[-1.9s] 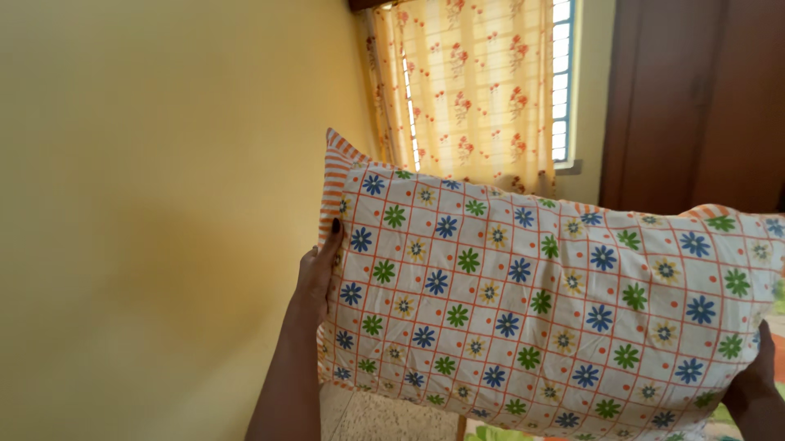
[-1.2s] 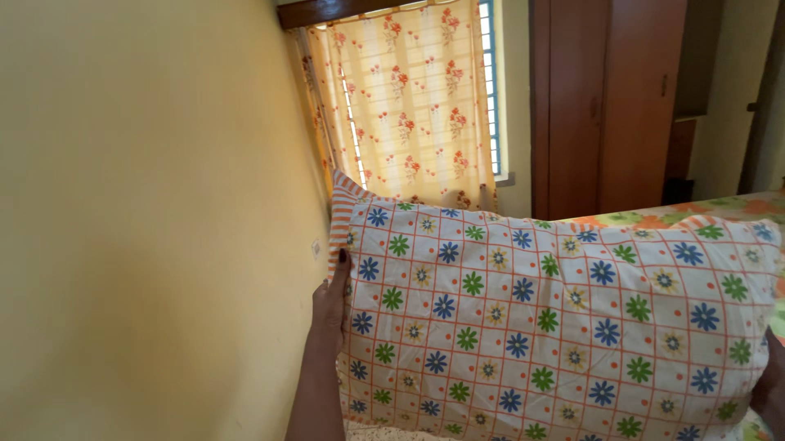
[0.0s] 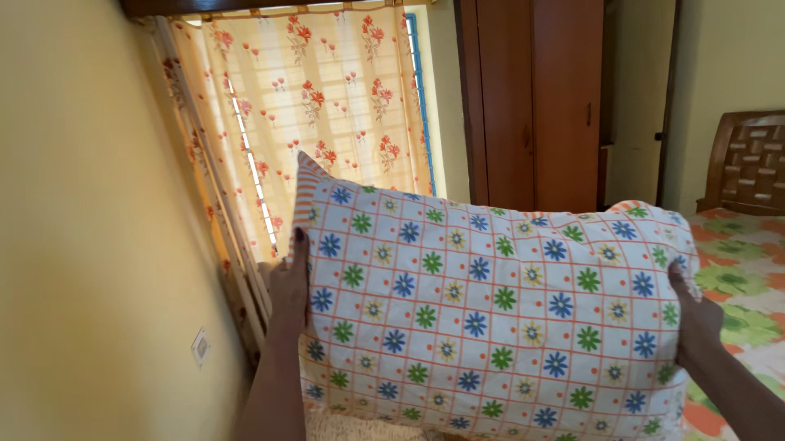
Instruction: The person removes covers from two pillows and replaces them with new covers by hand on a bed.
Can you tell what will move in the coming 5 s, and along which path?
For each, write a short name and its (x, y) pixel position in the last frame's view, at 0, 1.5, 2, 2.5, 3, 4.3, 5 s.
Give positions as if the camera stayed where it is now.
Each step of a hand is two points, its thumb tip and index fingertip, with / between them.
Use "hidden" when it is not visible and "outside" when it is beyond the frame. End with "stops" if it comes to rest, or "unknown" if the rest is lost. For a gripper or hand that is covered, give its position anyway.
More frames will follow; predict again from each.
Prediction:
white checked floral pillow with orange striped border: (491, 312) (438, 152) (459, 160) (484, 153) (520, 158) (636, 129) (691, 123)
left hand: (302, 238)/(315, 267) (367, 135)/(370, 143) (396, 133)/(400, 140) (435, 124)/(440, 130) (487, 123)/(486, 128) (618, 93)/(620, 90) (682, 109)/(683, 93)
right hand: (676, 271)/(666, 291) (521, 120)/(522, 126) (553, 140)/(567, 158) (573, 136)/(584, 141) (587, 160)/(599, 168) (680, 136)/(695, 135) (718, 104)/(721, 96)

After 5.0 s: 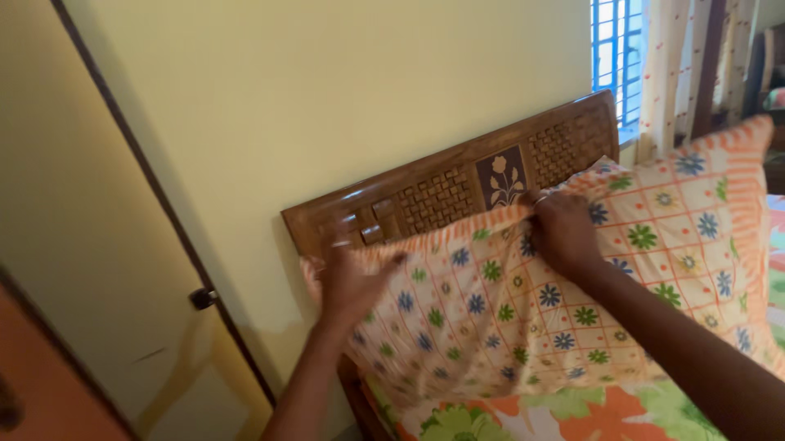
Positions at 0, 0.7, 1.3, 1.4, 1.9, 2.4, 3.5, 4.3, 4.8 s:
white checked floral pillow with orange striped border: (552, 294) (481, 263) (481, 269) (479, 275) (480, 291) (494, 303) (469, 302) (451, 296) (446, 297)
left hand: (402, 259)/(333, 216) (436, 230)/(436, 226) (442, 243)/(439, 240) (443, 254)/(440, 252) (446, 281)/(441, 269) (438, 287)/(440, 282) (448, 333)/(459, 326) (408, 310)/(409, 300) (374, 309)/(370, 317)
right hand: (532, 222)/(524, 203) (504, 210)/(500, 197) (491, 224)/(487, 219) (492, 234)/(486, 229) (502, 283)/(518, 274) (525, 334)/(534, 346) (491, 302)/(512, 298) (450, 328)/(466, 315) (435, 325)/(445, 306)

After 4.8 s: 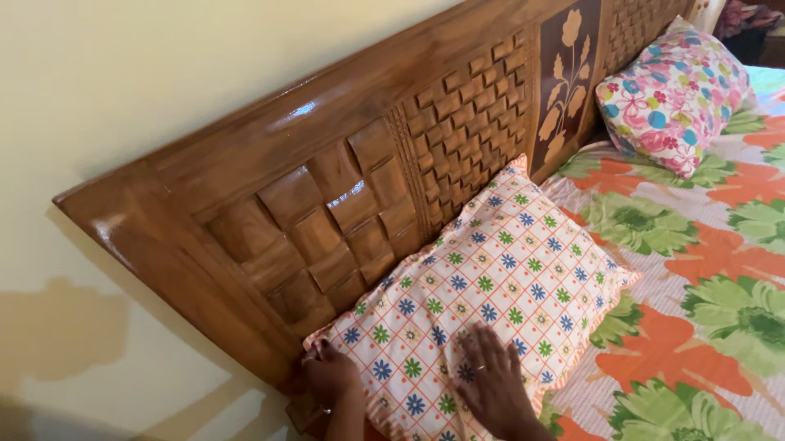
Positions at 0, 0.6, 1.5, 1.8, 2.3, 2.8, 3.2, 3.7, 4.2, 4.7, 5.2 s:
left hand: (324, 342)/(319, 351) (312, 365)/(309, 365) (328, 399)/(311, 393) (411, 386)/(403, 348) (392, 370)/(350, 343) (442, 403)/(424, 382) outside/(516, 410) outside outside unknown
right hand: (455, 378)/(467, 334) (486, 381)/(482, 343) (488, 389)/(478, 347) (489, 389)/(483, 347) (503, 372)/(510, 333) (557, 377)/(568, 342) (696, 425)/(705, 393) outside outside unknown

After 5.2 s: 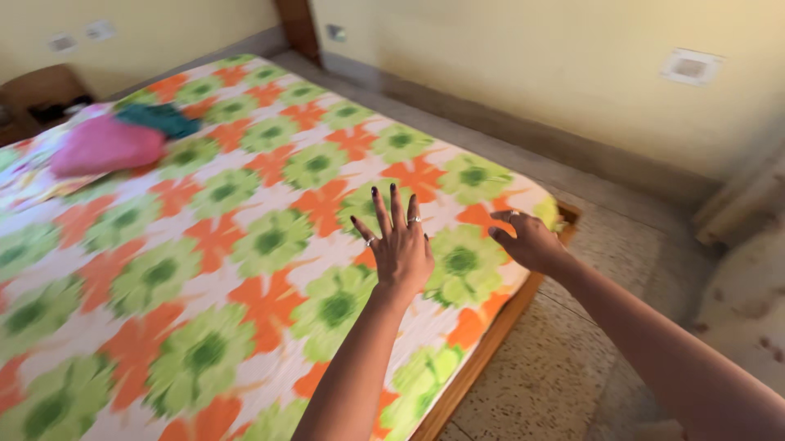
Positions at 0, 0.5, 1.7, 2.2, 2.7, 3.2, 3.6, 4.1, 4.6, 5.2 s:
left hand: (422, 238)/(410, 197) (576, 179)/(571, 136) (606, 82)/(588, 54) (527, 20)/outside outside outside outside outside outside outside
right hand: (491, 231)/(495, 215) (638, 180)/(648, 166) (642, 64)/(634, 57) (552, 6)/(546, 2) outside outside outside outside outside outside

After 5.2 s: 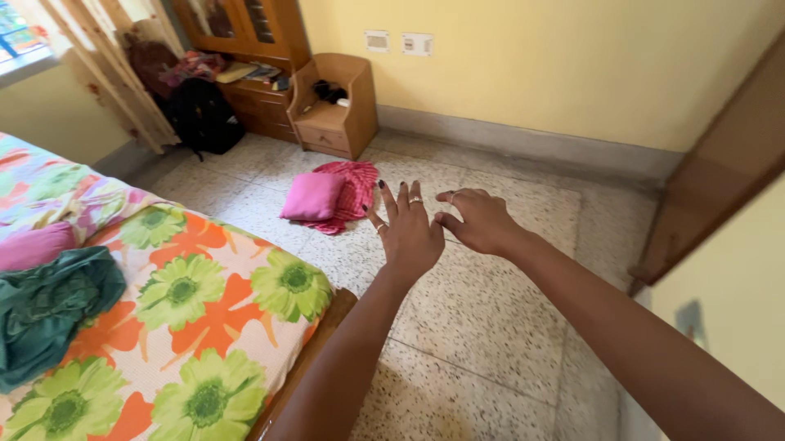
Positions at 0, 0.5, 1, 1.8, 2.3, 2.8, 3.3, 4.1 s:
dark teal cushion cover: (49, 309) (49, 309) (49, 309) (49, 309) (49, 309) (49, 309) (49, 309) (121, 287)
left hand: (436, 221)/(411, 183) (373, 141)/(352, 122) (299, 118)/(270, 106) (196, 103)/(165, 96) (150, 117)/(125, 119) (106, 126)/(79, 131) (83, 151)/(63, 155) (80, 207)/(56, 220)
right hand: (439, 218)/(441, 200) (377, 140)/(375, 128) (304, 114)/(298, 109) (199, 98)/(192, 96) (151, 111)/(138, 110) (105, 126)/(93, 128) (72, 146)/(65, 153) (59, 205)/(47, 215)

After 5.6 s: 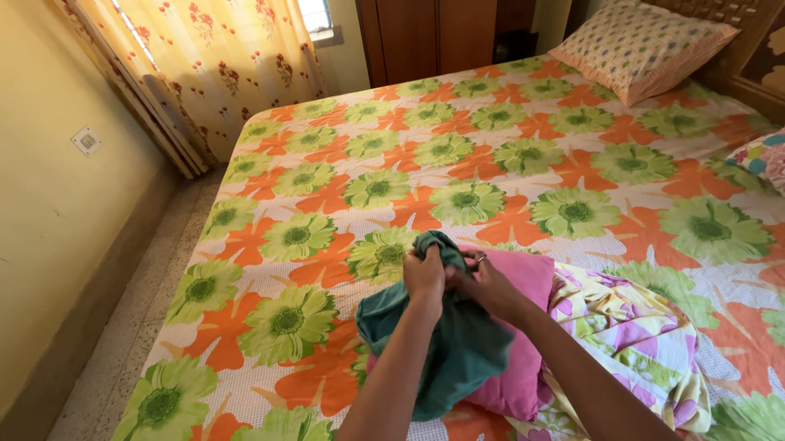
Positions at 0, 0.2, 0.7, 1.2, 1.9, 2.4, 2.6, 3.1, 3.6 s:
dark teal cushion cover: (448, 337) (444, 327) (477, 330) (474, 335) (465, 315) (465, 317) (465, 317) (470, 315) (465, 292)
pink cushion: (515, 325) (515, 325) (515, 325) (515, 325) (515, 325) (515, 325) (515, 325) (486, 263) (473, 193)
left hand: (434, 243)/(431, 248) (413, 228)/(383, 224) (434, 244)/(429, 225) (445, 308)/(448, 295) (441, 269)/(429, 257) (461, 281)/(448, 288) (457, 275)/(455, 275) (428, 265)/(428, 269) (409, 229)/(409, 244)
right hand: (453, 274)/(456, 254) (484, 298)/(480, 272) (545, 259)/(556, 266) (522, 303)/(513, 299) (485, 274)/(472, 256) (498, 277)/(496, 257) (506, 266)/(503, 263) (530, 283)/(549, 298) (509, 199)/(526, 197)

